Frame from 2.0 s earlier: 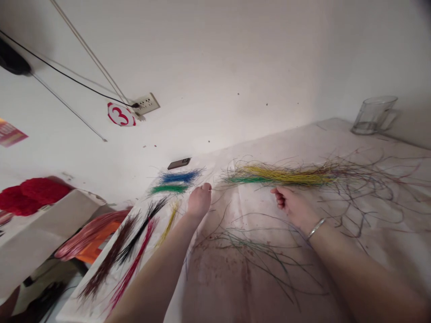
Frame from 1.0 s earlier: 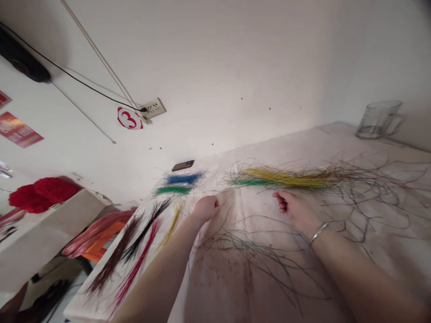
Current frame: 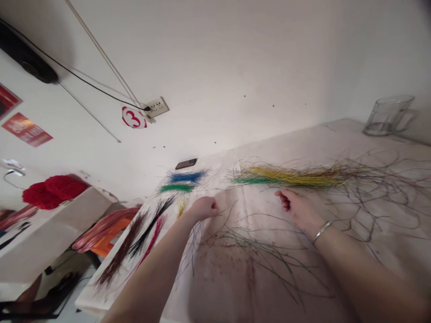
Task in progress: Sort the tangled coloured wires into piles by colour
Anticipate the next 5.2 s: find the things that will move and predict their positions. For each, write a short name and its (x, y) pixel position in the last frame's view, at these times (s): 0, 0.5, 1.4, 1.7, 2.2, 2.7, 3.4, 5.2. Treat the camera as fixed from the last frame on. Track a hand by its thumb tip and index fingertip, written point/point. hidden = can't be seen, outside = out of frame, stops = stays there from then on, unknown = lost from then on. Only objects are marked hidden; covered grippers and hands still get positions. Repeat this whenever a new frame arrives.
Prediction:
thin green wire: hidden hidden (221, 189) (218, 189) (261, 238) (264, 243) hidden hidden
left hand: (213, 211)/(214, 211) (212, 204)/(214, 204) (204, 181)/(207, 182) (198, 172)/(200, 175) (255, 231)/(254, 233) (259, 229)/(263, 227) (257, 208)/(257, 209) unknown
right hand: (280, 191)/(278, 195) (280, 191)/(278, 195) (279, 192)/(277, 196) (279, 192)/(277, 196) (280, 191)/(277, 196) (287, 190)/(285, 191) (277, 193)/(277, 196) (278, 202)/(279, 207)

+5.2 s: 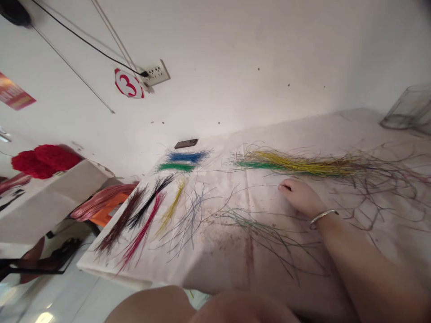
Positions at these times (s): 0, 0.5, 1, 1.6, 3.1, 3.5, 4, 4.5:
thin brown wire: (228, 200) (228, 200) (228, 200) (228, 200) (196, 190) (138, 201) (112, 228) hidden
right hand: (280, 187)/(281, 192) (285, 184)/(284, 192) (282, 186)/(279, 190) (280, 189)/(277, 189) (277, 190)/(276, 193) (277, 190)/(276, 193) (278, 193)/(277, 194) (277, 196)/(275, 193)

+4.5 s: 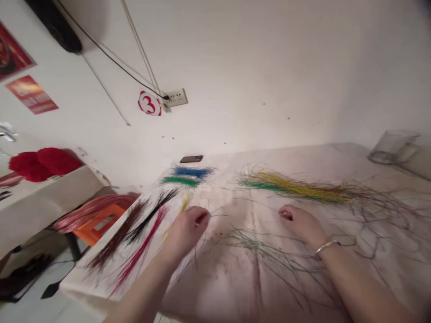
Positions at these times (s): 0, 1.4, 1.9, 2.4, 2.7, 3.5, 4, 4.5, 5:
long thin dark wire: hidden hidden hidden hidden hidden (251, 145) (262, 181) (282, 209) (257, 204)
right hand: (282, 217)/(280, 214) (278, 210)/(276, 213) (278, 212)/(277, 215) (279, 211)/(277, 214) (278, 209)/(277, 215) (278, 209)/(276, 215) (279, 210)/(279, 214) (295, 198)/(300, 216) (295, 196)/(302, 215)

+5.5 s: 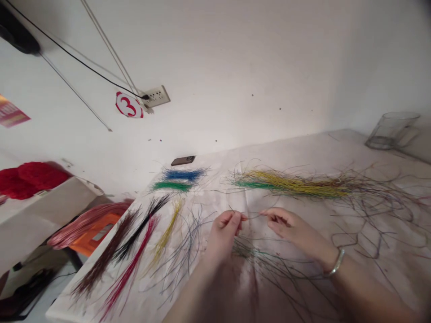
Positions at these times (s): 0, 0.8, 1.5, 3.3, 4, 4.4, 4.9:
long thin dark wire: (255, 214) (255, 212) (250, 204) (252, 202) (246, 208) stops
left hand: (239, 213)/(246, 220) (230, 213)/(235, 219) (213, 206)/(215, 212) (220, 205)/(220, 213) (215, 206)/(216, 206) (212, 207)/(206, 201) (218, 211)/(220, 208)
right hand: (266, 221)/(260, 216) (280, 203)/(274, 216) (286, 197)/(284, 210) (292, 194)/(287, 201) (282, 203)/(284, 212) (279, 207)/(281, 215) (278, 212)/(278, 218)

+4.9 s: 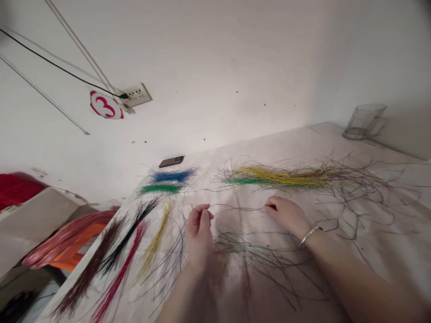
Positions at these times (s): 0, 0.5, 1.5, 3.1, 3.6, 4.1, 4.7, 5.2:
small bunch of green wires: (248, 249) (248, 249) (255, 242) (257, 227) (230, 226) (229, 222) (240, 223) (234, 224)
long thin dark wire: (237, 207) (242, 198) (244, 199) hidden hidden hidden hidden hidden
left hand: (206, 211)/(209, 207) (283, 282)/(293, 278) (253, 246)/(253, 251) (252, 232)/(254, 249) (222, 213)/(228, 221) (223, 211)/(226, 215) (241, 221)/(246, 229) (232, 215)/(233, 222)
right hand: (266, 206)/(268, 211) (270, 199)/(269, 195) (276, 191)/(272, 194) (289, 184)/(272, 192) (241, 228)/(233, 225) (241, 230)/(245, 242) (239, 234)/(245, 252) (242, 240)/(243, 258)

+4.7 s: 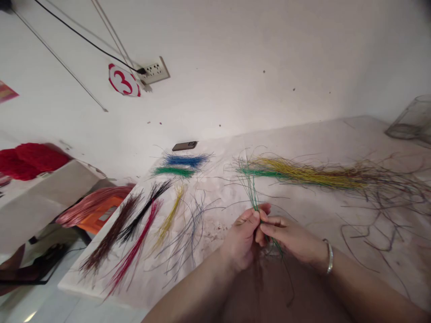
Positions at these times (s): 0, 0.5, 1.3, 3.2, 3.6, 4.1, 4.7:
small bunch of green wires: (258, 215) (252, 215) (238, 218) hidden (181, 168) stops
left hand: (261, 213)/(265, 222) (250, 206)/(252, 213) (228, 194)/(228, 200) unknown
right hand: (258, 226)/(262, 245) (260, 233)/(260, 250) (263, 255)/(271, 278) (254, 238)/(255, 253) (254, 238)/(256, 250) (250, 236)/(253, 247) (260, 223)/(250, 225)

